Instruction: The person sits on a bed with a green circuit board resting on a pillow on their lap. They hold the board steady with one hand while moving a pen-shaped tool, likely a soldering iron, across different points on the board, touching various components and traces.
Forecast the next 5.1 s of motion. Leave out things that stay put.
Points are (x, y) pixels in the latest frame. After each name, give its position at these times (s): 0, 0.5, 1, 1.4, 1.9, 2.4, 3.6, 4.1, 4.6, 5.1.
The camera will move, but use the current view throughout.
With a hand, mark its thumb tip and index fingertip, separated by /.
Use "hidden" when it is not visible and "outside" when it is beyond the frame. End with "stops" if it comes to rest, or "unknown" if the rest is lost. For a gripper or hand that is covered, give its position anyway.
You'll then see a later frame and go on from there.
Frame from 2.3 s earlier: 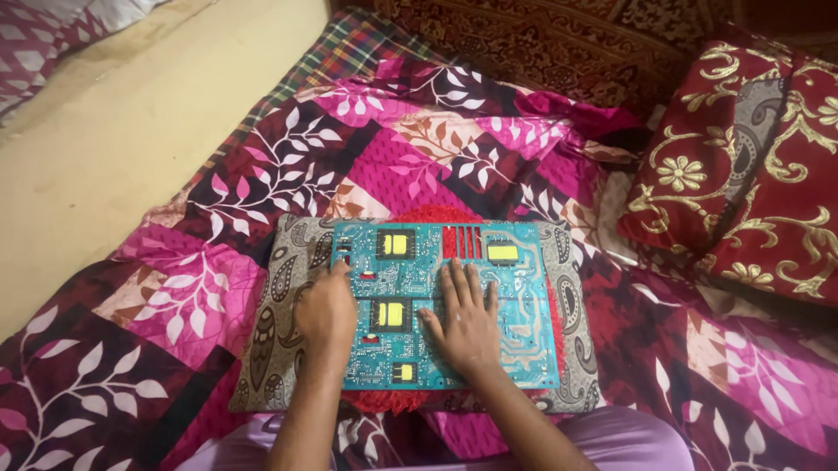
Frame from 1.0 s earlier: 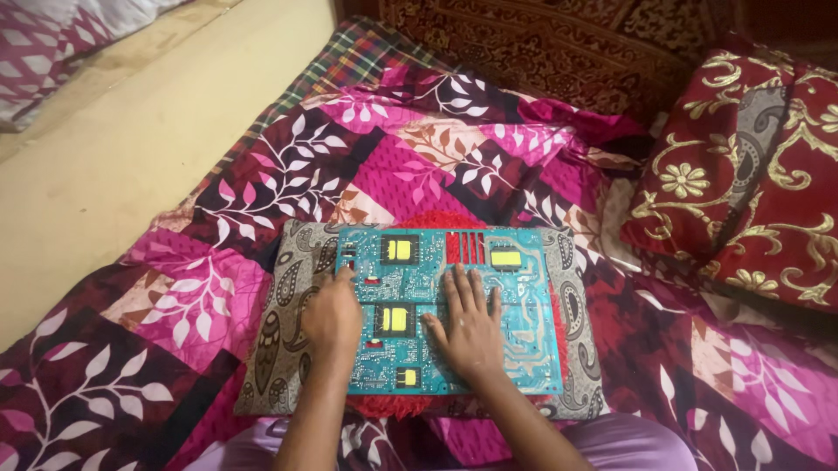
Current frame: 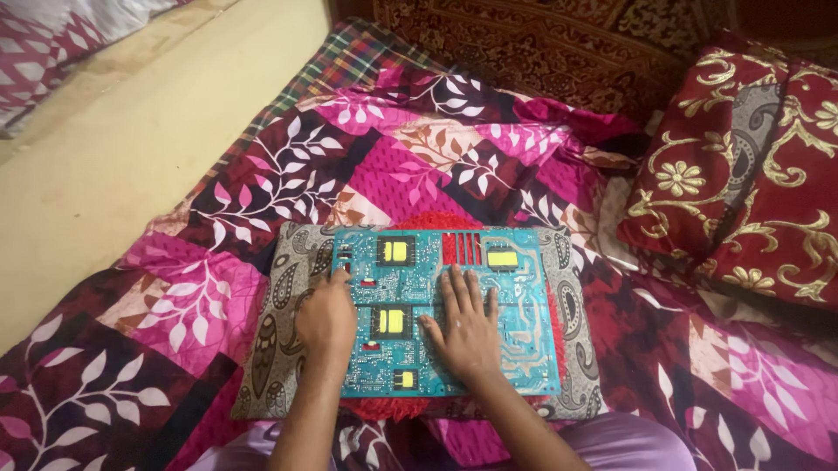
small grey metal tool: hidden hidden (423, 261) (445, 277) (448, 279) (449, 281) (447, 274) (453, 284) (453, 279) (456, 278)
left hand: (342, 288)/(344, 277) (346, 280)/(333, 260) (427, 283)/(434, 268) (428, 305)/(408, 273) (437, 309)/(408, 278) stops
right hand: (422, 316)/(448, 272) (426, 313)/(453, 268) (436, 306)/(431, 269) (459, 305)/(450, 276) (460, 293)/(450, 276) (458, 299)/(451, 280) (459, 290)/(449, 270) (463, 296)/(456, 279) (472, 298)/(455, 276) (472, 293)/(453, 271)

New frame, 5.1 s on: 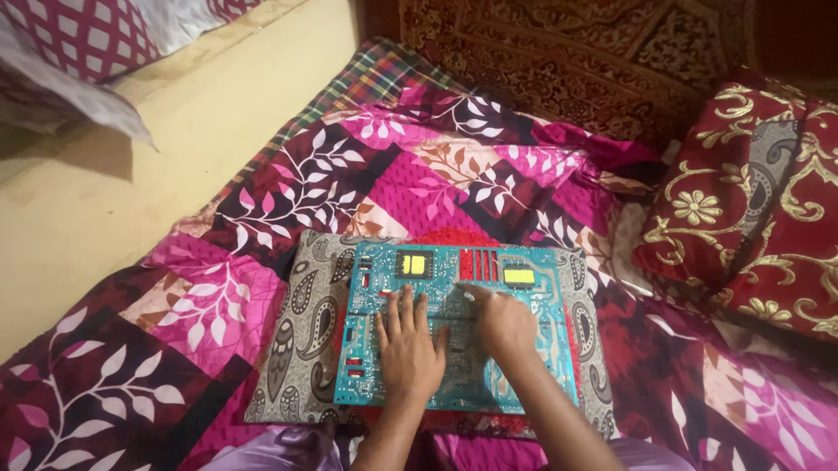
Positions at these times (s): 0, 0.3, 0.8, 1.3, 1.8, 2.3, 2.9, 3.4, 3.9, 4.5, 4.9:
right hand: (482, 310)/(465, 287) (485, 321)/(469, 294) (483, 316)/(463, 291) (475, 305)/(461, 287) (477, 308)/(458, 286) (481, 316)/(470, 293) (482, 328)/(472, 301) stops

